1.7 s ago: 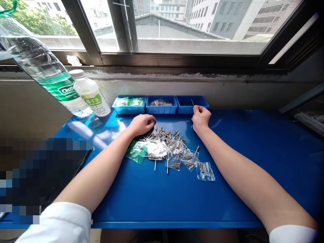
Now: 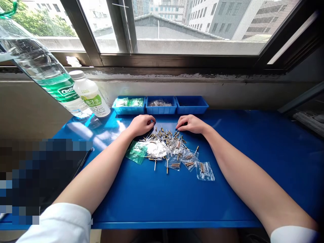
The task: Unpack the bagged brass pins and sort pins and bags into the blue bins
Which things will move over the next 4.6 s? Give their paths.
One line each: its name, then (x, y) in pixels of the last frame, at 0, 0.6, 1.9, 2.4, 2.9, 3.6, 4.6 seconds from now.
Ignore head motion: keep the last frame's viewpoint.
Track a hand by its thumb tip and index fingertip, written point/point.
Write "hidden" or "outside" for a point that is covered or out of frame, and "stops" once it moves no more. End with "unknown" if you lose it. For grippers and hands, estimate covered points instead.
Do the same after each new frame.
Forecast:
brass pin: (177, 130) (181, 109) hidden hidden hidden hidden hidden
brass pin: hidden hidden hidden (161, 129) (161, 127) (171, 121) (189, 103)
left hand: (153, 123)/(155, 123) (153, 123)/(155, 123) (153, 123)/(155, 123) (155, 122)/(158, 121) (161, 127)/(161, 127) (167, 121)/(165, 113) (154, 117)/(154, 117)
right hand: (177, 130)/(176, 129) (181, 112)/(184, 114) (185, 108)/(185, 112) (176, 124)/(176, 126) (176, 125)/(175, 126) (165, 123)/(163, 120) (186, 107)/(188, 107)

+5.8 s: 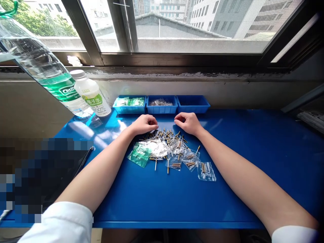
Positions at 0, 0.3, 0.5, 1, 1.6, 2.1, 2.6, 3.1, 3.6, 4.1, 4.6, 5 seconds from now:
brass pin: hidden hidden hidden hidden hidden (164, 121) (170, 112) (189, 102) (185, 105) hidden hidden hidden
left hand: (158, 127)/(156, 127) (159, 127)/(152, 130) (159, 127)/(150, 131) (154, 128)/(152, 131) (153, 129)/(151, 131) (166, 115)/(162, 119) (163, 114)/(163, 114) (155, 120)/(155, 120) stops
right hand: (176, 121)/(175, 122) (176, 121)/(175, 122) (175, 122)/(174, 123) (175, 122)/(174, 123) (175, 122)/(174, 123) (165, 125)/(165, 124) (168, 118)/(168, 120) (185, 105)/(185, 110) (185, 105)/(185, 112) (171, 121)/(173, 121) (166, 134)/(165, 131) (167, 132)/(166, 132)

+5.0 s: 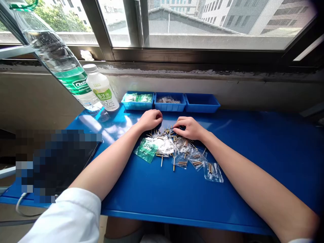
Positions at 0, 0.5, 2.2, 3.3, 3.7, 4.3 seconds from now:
brass pin: hidden hidden hidden (178, 127) (196, 102) (200, 103)
right hand: (174, 130)/(172, 130) (175, 122)/(177, 126) (197, 102)/(199, 111) (178, 123)/(178, 126) (195, 101)/(196, 108) (204, 101)/(204, 109)

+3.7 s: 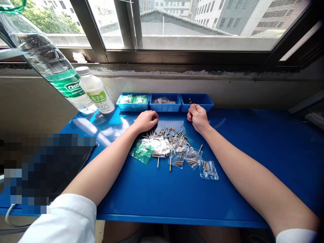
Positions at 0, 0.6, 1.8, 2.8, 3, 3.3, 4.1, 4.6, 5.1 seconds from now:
brass pin: hidden hidden (172, 128) (194, 103) (194, 102) (195, 101) hidden hidden hidden
brass pin: hidden hidden hidden hidden hidden hidden (171, 130) (173, 128) (185, 114)
right hand: (190, 102)/(191, 108) (198, 101)/(199, 108) (173, 128)/(170, 126) (198, 103)/(198, 105) (196, 104)/(197, 106) (195, 104)/(196, 106) (174, 129)/(172, 129) (176, 126)/(175, 126) unknown

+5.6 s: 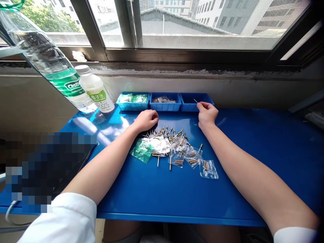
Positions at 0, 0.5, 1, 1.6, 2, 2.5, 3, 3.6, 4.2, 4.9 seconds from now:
brass pin: hidden hidden (179, 131) (177, 131) (187, 103) (195, 100) hidden hidden hidden hidden
brass pin: hidden hidden hidden hidden hidden hidden hidden (176, 130) (182, 110) (200, 100)
right hand: (198, 102)/(200, 103) (186, 111)/(186, 110) (182, 128)/(180, 127) (181, 129)/(181, 128) (189, 107)/(190, 107) (196, 104)/(198, 104) (192, 104)/(195, 107) (177, 131)/(174, 129) (185, 110)/(185, 109) (199, 103)/(200, 104)

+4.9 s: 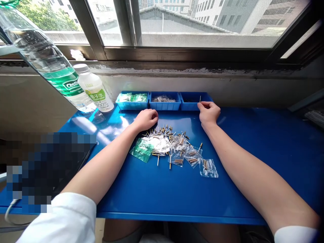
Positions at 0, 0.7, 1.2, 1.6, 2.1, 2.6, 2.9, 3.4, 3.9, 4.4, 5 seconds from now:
brass pin: hidden hidden hidden (171, 129) (176, 113) (189, 104) (196, 99) hidden hidden hidden hidden
right hand: (199, 102)/(200, 103) (174, 124)/(172, 123) (172, 128)/(167, 126) (173, 129)/(172, 128) (178, 111)/(180, 117) unknown

